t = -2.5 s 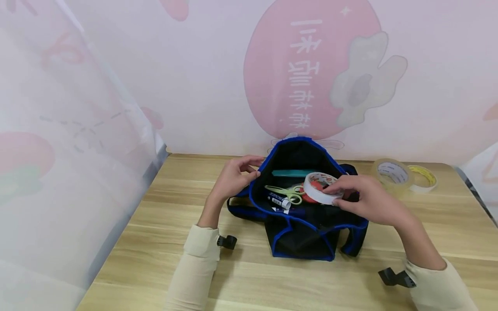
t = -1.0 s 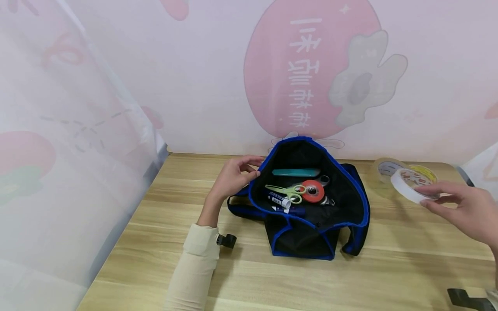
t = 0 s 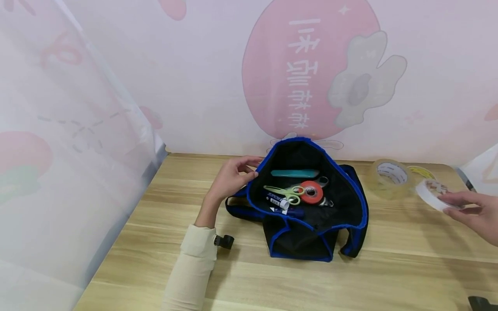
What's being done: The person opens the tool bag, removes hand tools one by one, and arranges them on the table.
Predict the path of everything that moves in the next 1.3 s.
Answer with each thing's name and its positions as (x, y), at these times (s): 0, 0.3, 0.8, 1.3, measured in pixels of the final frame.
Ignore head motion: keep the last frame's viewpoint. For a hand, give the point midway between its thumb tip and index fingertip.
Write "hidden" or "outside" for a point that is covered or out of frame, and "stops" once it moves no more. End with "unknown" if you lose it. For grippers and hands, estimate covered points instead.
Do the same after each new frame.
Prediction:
right hand: (429, 203) (429, 206) (422, 211) unknown

